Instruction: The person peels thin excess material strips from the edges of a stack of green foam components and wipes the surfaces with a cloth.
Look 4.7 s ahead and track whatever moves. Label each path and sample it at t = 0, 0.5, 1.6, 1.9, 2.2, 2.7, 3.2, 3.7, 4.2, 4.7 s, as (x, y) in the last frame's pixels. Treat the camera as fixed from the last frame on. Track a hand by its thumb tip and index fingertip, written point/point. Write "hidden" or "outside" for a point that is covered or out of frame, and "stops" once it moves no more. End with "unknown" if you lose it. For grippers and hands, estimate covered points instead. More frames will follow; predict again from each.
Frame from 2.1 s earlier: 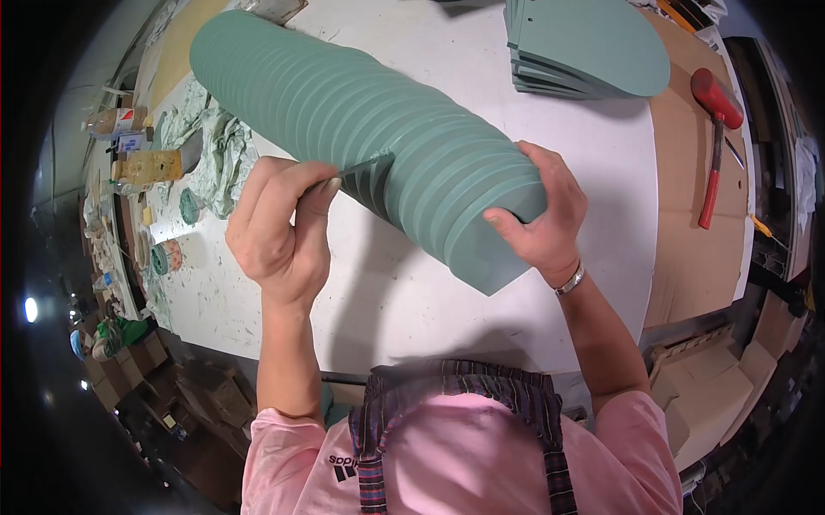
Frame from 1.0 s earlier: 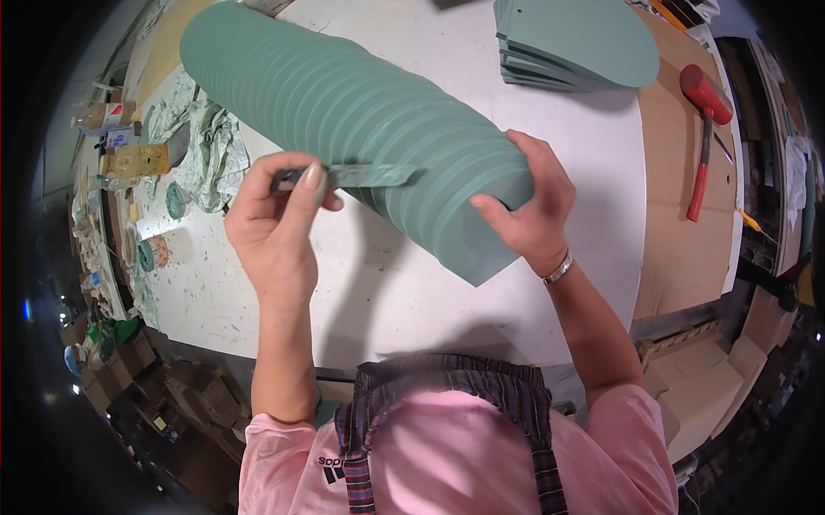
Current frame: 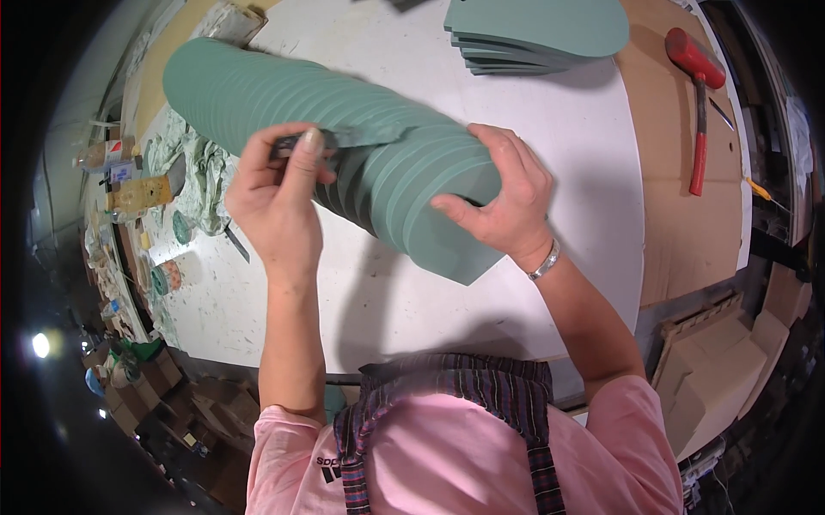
putty-coated metal scraper blade: (342, 138) (355, 129) (402, 160) (400, 161) (393, 165) (395, 163) (422, 148) (455, 148) (466, 148) (405, 143)
left hand: (319, 133)/(318, 125) (324, 121)/(322, 113) (381, 148)/(377, 142) (379, 151)/(375, 142) (369, 152)/(364, 139) (365, 150)/(363, 142) (400, 133)/(394, 127) (443, 131)/(435, 125) (451, 131)/(446, 123) (381, 127)/(376, 118)
right hand: (428, 197)/(476, 130) (462, 197)/(498, 149) (462, 197)/(502, 150) (468, 198)/(504, 152) (473, 200)/(509, 165) stops

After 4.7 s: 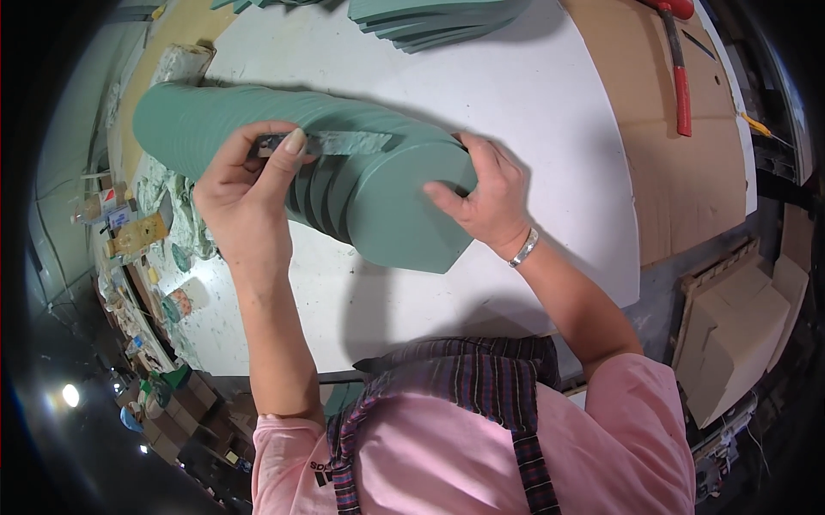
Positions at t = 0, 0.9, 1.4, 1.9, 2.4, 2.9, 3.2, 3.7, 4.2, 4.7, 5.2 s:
putty-coated metal scraper blade: (327, 143) (378, 132) (412, 134) (377, 134) (380, 183) (464, 211) (496, 163) (513, 151) (500, 147) (505, 144) (506, 140)
left hand: (299, 135)/(296, 127) (365, 118)/(355, 112) (399, 125)/(389, 119) (356, 118)/(343, 98) (353, 212)/(342, 196) (454, 252)/(436, 241) (435, 241)/(443, 238) (450, 229)/(458, 227) stops
right hand: (421, 185)/(460, 139) (420, 185)/(461, 139) (430, 188)/(467, 152) (427, 185)/(469, 153) (439, 185)/(471, 145) (455, 230)/(448, 221) (496, 168)/(479, 179) (515, 153)/(507, 171) (507, 152)/(512, 163) (513, 150)/(517, 156) (513, 146)/(517, 152)

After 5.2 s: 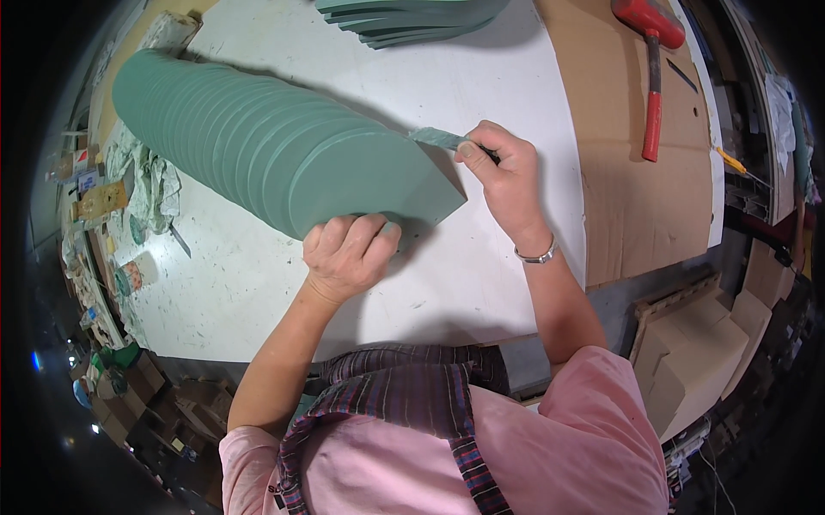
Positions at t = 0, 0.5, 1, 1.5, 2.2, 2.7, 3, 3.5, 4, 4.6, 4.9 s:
putty-coated metal scraper blade: (454, 143) (452, 138) (448, 137) (440, 137) (408, 199) (307, 217) (266, 188) (258, 182) (265, 170) (272, 162) (277, 142)
right hand: (460, 150)/(464, 157) (458, 144)/(461, 155) (452, 139)/(456, 155) (446, 142)/(451, 155) (405, 212)/(380, 213) (335, 259)/(350, 195) (397, 211)/(455, 146) (368, 217)/(427, 147) stops

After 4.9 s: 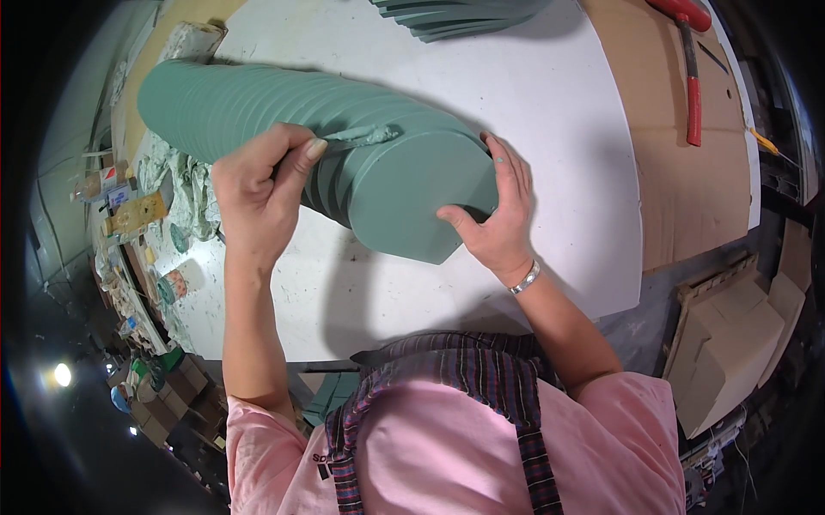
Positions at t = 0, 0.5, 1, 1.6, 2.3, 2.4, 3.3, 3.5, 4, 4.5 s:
putty-coated metal scraper blade: (346, 139) (338, 153) (344, 152) (343, 141) (332, 176) (327, 177) (326, 174) (328, 185) (326, 182) (303, 194)
left hand: (318, 142)/(306, 147) (312, 156)/(299, 160) (312, 157)/(301, 158) (310, 157)/(304, 149) (298, 183)/(289, 182) (300, 185)/(292, 184) (300, 185)/(296, 187) (293, 193)/(291, 195) (299, 196)/(296, 194) (281, 210)/(278, 209)

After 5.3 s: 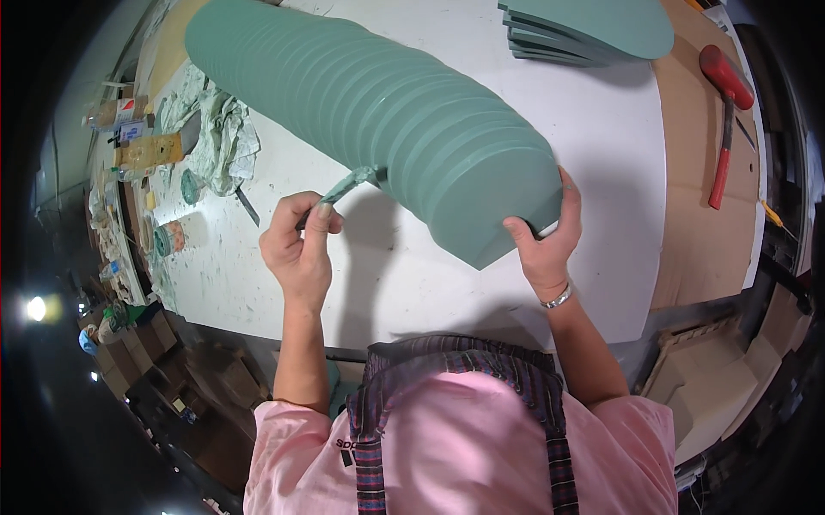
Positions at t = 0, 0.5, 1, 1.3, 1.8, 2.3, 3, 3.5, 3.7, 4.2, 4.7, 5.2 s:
putty-coated metal scraper blade: (338, 191) (349, 184) (361, 176) (349, 170) (359, 168) (337, 172) (377, 174) (348, 181) (340, 190) (309, 158) (295, 117) (298, 109)
left hand: (322, 200)/(324, 204) (334, 193)/(334, 197) (334, 189)/(341, 187) (331, 189)/(334, 187) (344, 184)/(345, 180) (326, 188)/(333, 186) (355, 185)/(356, 181) (328, 196)/(328, 187) (325, 203)/(326, 196) (301, 170)/(300, 169) (280, 132)/(282, 133) (283, 119)/(283, 122)
right hand: (502, 218)/(555, 169) (502, 216)/(555, 169) (506, 214)/(556, 168) (510, 210)/(556, 164) (512, 203)/(554, 162) (517, 206)/(559, 165) (518, 210)/(561, 166) (517, 209)/(560, 167) (518, 209)/(559, 167) (524, 210)/(562, 169) (522, 215)/(565, 173) (518, 220)/(571, 175)

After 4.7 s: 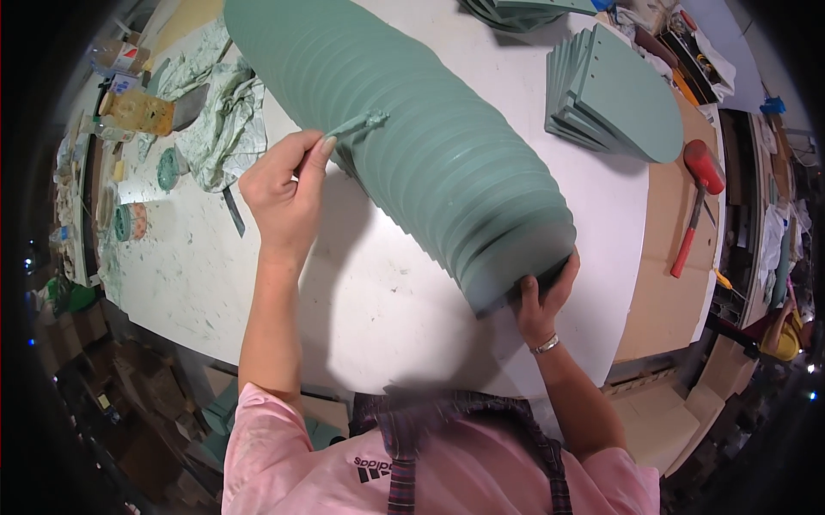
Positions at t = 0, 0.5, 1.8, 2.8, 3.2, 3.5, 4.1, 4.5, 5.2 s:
putty-coated metal scraper blade: (344, 129) (352, 121) (388, 74) (267, 192) (365, 138) (396, 120) (396, 122) (341, 117) (168, 182)
left hand: (324, 139)/(321, 141) (333, 126)/(329, 129) (369, 74)/(358, 77) (256, 202)/(266, 201) (348, 142)/(340, 155) (385, 116)/(368, 128) (381, 119)/(366, 129) (333, 134)/(333, 143) (160, 192)/(160, 190)

